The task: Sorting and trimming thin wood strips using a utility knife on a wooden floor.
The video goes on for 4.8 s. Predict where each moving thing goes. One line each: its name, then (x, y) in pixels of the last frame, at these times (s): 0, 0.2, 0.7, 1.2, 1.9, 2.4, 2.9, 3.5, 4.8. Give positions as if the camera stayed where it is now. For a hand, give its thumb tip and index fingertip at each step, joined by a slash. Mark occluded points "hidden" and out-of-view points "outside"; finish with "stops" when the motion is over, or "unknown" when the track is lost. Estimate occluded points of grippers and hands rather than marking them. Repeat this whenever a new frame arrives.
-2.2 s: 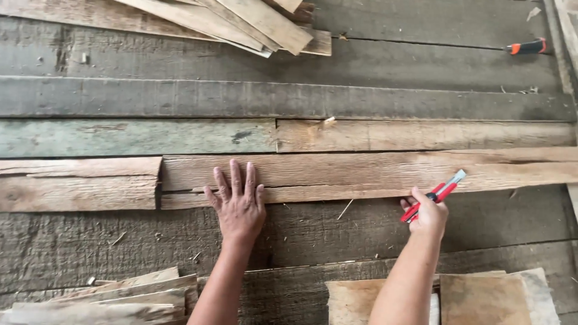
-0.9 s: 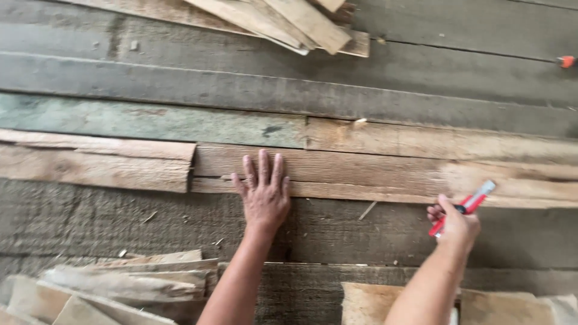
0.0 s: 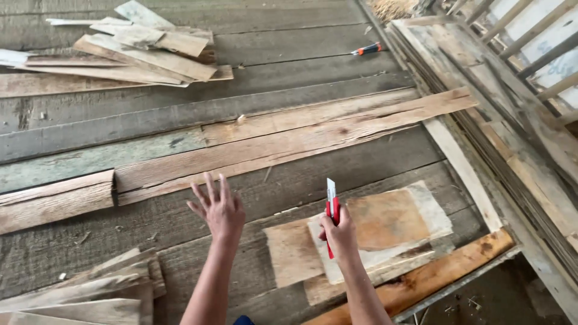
red utility knife: (331, 213) (354, 214) (449, 201) (442, 158) (426, 148) (411, 129) (407, 126) (416, 136) (406, 125)
left hand: (238, 198)/(224, 175) (285, 216)/(276, 192) (385, 201)/(380, 177) (413, 147)/(400, 132) (403, 131)/(393, 117) stops
right hand: (322, 215)/(326, 214) (347, 220)/(348, 216) (444, 197)/(437, 203) (437, 163)/(438, 158) (420, 153)/(425, 146) (410, 132)/(415, 136) (409, 129)/(414, 132) (419, 140)/(423, 140) (409, 129)/(413, 129)

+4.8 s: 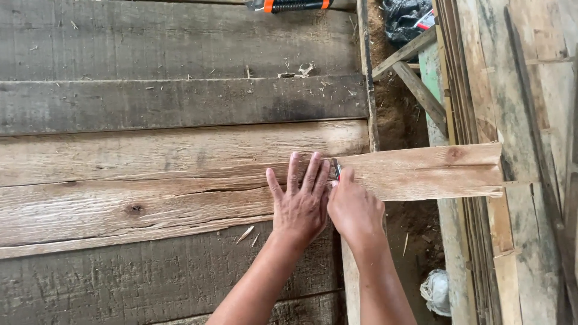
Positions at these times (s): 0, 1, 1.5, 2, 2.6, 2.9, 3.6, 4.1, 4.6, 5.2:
red utility knife: (339, 175) (333, 218) (332, 168) (331, 189) (400, 194) (419, 187) (451, 295) outside outside outside
short wood offcut with a reddish knot: hidden (414, 166) (414, 166) (414, 166) (404, 160) (447, 133) (500, 267) outside hidden hidden
left hand: (329, 191)/(320, 159) (325, 186)/(319, 156) (319, 186)/(320, 158) (318, 184)/(317, 156) (320, 181)/(319, 151) (319, 177)/(319, 147) (317, 190)/(319, 161) outside outside outside
right hand: (337, 187)/(346, 186) (335, 232)/(343, 229) (329, 181)/(339, 178) (331, 202)/(337, 199) (424, 171)/(416, 171) (423, 164)/(427, 162) (459, 275)/(454, 279) outside outside outside

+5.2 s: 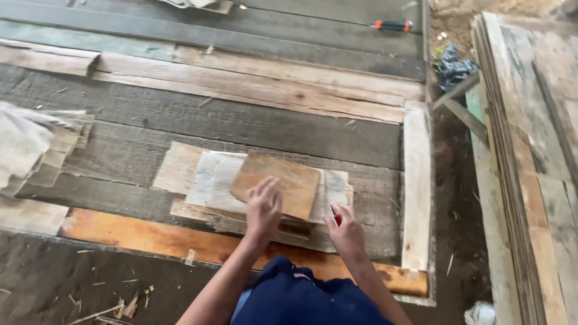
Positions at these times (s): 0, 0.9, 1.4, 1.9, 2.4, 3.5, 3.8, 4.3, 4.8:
red utility knife: (337, 218) (317, 196) (298, 166) (81, 156) (71, 147) (29, 153) (63, 123) (100, 105) (83, 97)
brown wood strip with a dark end: hidden outside outside outside outside outside (19, 97) (74, 85) (21, 70)
left hand: (282, 193)/(281, 179) (235, 206)/(244, 186) (147, 196)/(152, 179) outside outside outside outside outside outside
right hand: (324, 218)/(333, 206) (309, 209)/(317, 193) (293, 170)/(296, 155) (68, 165)/(85, 134) (59, 170)/(80, 139) (18, 161)/(24, 150) (56, 106)/(63, 101) (94, 93)/(104, 91) (77, 88)/(94, 88)

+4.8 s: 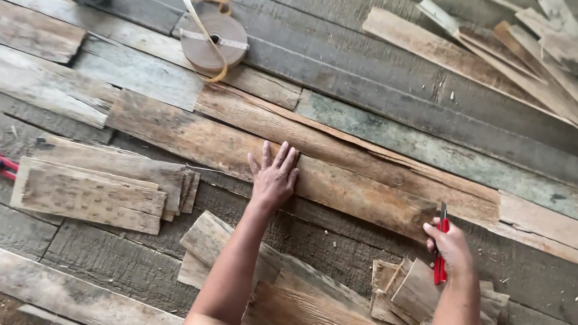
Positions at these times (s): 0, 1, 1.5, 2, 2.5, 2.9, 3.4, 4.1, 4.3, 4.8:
red utility knife: (442, 245) (443, 222) (435, 220) (433, 222) (433, 223) (455, 231) outside outside outside outside
brown wood strip with a dark end: (363, 197) (365, 195) (362, 194) (361, 195) (366, 196) (372, 195) (374, 203) stops
light wood strip with ridged grain: (303, 307) (303, 307) (303, 307) (303, 307) (303, 307) (303, 307) (303, 307) outside outside outside
left hand: (297, 171)/(294, 150) (303, 170)/(308, 154) (304, 171)/(309, 155) (307, 172)/(310, 156) (308, 175)/(310, 160) (307, 174)/(310, 156) (325, 233)/(336, 214) outside/(355, 313) outside outside
right hand: (428, 228)/(432, 222) (428, 229)/(434, 224) (427, 228)/(435, 227) (426, 231)/(436, 225) (426, 232)/(438, 224) (443, 230)/(448, 228) outside outside outside outside

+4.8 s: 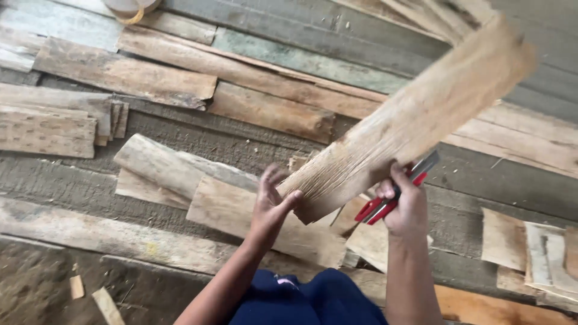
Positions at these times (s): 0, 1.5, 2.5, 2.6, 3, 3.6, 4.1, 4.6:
red utility knife: (396, 192) (399, 191) (397, 186) (398, 183) (398, 183) (406, 189) (418, 175) (388, 198)
light wood strip with ridged grain: (406, 117) (396, 150) (395, 147) (396, 145) (397, 143) (396, 129) (397, 130) (399, 140)
left hand: (300, 194)/(283, 169) (329, 132)/(329, 111) (331, 128)/(324, 107) (332, 127)/(324, 105) (330, 129)/(327, 104) (330, 128)/(331, 108) (330, 129)/(330, 111) (308, 138)/(314, 127)
right hand: (395, 164)/(402, 171) (406, 173)/(411, 179) (404, 169)/(404, 171) (405, 167)/(403, 168) (405, 167)/(406, 170) (410, 170)/(410, 172) (408, 166)/(417, 162) (377, 203)/(380, 196)

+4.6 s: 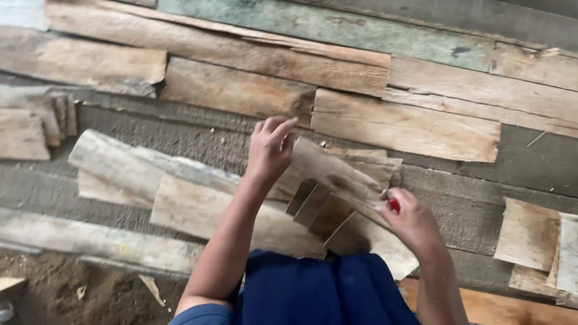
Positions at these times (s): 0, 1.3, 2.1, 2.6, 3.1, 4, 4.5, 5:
red utility knife: (393, 205) (328, 244) (348, 246) (327, 312) outside outside outside outside
smooth tan wood strip: (244, 221) (256, 185) (273, 117) (222, 219) (401, 266) (554, 267) outside (562, 153)
wide grey weathered wood strip: (167, 173) (196, 180) (267, 75) (77, 197) (227, 221) (413, 240) (468, 233) (468, 233)
left hand: (291, 137)/(297, 124) (228, 214)/(223, 212) (207, 229)/(209, 219) (232, 249)/(239, 239) (374, 302)/(357, 308) (536, 300)/(557, 300) (498, 280)/(477, 286) (493, 162)/(496, 139)
right hand: (378, 211)/(383, 201) (305, 236)/(301, 224) (304, 258)/(291, 240) (304, 294)/(284, 274) outside/(460, 322) outside outside outside

